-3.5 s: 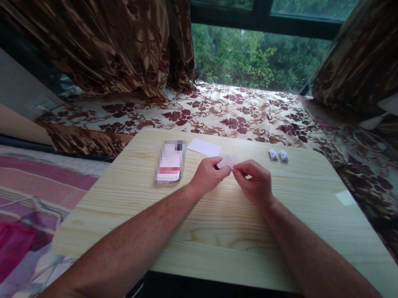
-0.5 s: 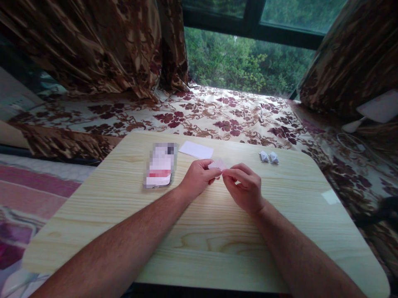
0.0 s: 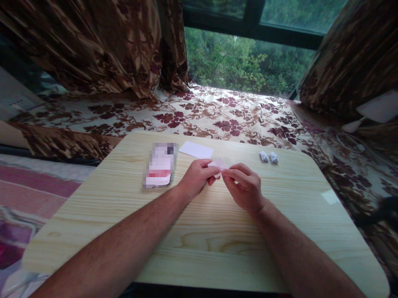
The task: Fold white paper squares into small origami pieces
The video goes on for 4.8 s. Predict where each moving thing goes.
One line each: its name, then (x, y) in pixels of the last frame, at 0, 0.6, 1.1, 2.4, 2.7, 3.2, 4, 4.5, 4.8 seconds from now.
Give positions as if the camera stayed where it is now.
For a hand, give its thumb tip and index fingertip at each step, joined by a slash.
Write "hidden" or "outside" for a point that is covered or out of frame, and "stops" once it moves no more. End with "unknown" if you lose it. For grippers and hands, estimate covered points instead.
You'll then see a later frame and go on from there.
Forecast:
right hand: (226, 176)/(220, 175) (227, 171)/(229, 177) stops

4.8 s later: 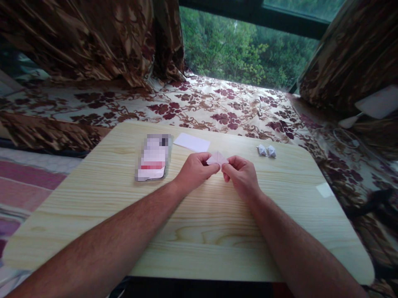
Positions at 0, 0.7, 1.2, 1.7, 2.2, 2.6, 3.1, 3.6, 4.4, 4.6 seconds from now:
left hand: (219, 167)/(216, 170) (222, 164)/(215, 169) (221, 165)/(215, 170) (221, 165)/(214, 171) (222, 164)/(216, 167) (222, 164)/(215, 170) (220, 164)/(221, 163) (221, 161)/(217, 164) (218, 163)/(217, 166) (219, 163)/(216, 168)

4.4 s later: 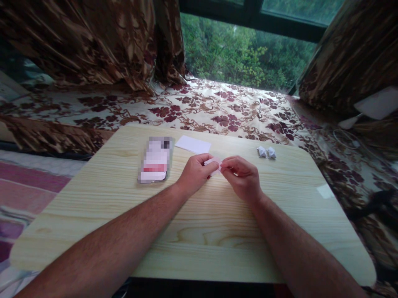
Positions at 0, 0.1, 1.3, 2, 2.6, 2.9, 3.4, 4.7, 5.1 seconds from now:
small folded white paper: (216, 165) (216, 166) (221, 170) (222, 170) (222, 170) (223, 170) (220, 166) (221, 160) (222, 160)
left hand: (219, 164)/(218, 168) (220, 165)/(217, 169) (221, 168)/(216, 173) (223, 168)/(217, 174) (224, 168)/(216, 174) (224, 169)/(216, 175) (227, 172)/(221, 172) (221, 165)/(218, 167) (223, 165)/(218, 168)
right hand: (223, 170)/(221, 169) (224, 169)/(221, 169) (225, 167)/(226, 167) (226, 167)/(227, 168) (226, 167)/(227, 167) (226, 167)/(230, 164) (226, 166)/(234, 162) (224, 168)/(230, 159) (224, 168)/(226, 171)

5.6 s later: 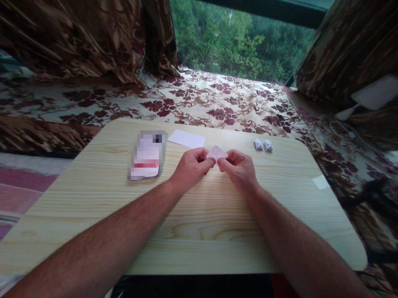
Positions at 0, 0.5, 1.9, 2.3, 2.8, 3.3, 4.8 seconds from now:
left hand: (217, 161)/(210, 164) (218, 162)/(210, 165) (217, 161)/(210, 166) (216, 161)/(210, 165) (218, 164)/(211, 167) (216, 160)/(210, 164) (209, 155)/(205, 146)

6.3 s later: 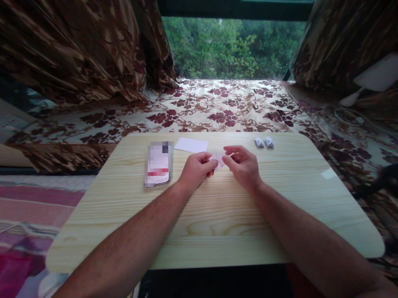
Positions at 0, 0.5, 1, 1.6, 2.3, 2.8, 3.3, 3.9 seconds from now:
small folded white paper: (218, 158) (213, 155) (212, 157) (213, 162) (214, 162) (215, 164) (216, 167) (219, 170)
left hand: (219, 162)/(217, 165) (217, 160)/(213, 158) (219, 161)/(217, 160) (219, 160)/(217, 159) (220, 161)/(220, 155) (218, 164)/(221, 157) (220, 165)/(219, 162) (220, 167)/(218, 157)
right hand: (224, 157)/(225, 151) (222, 164)/(219, 160) (224, 160)/(219, 159) (223, 161)/(220, 163) (222, 165)/(217, 163) (222, 164)/(219, 166) stops

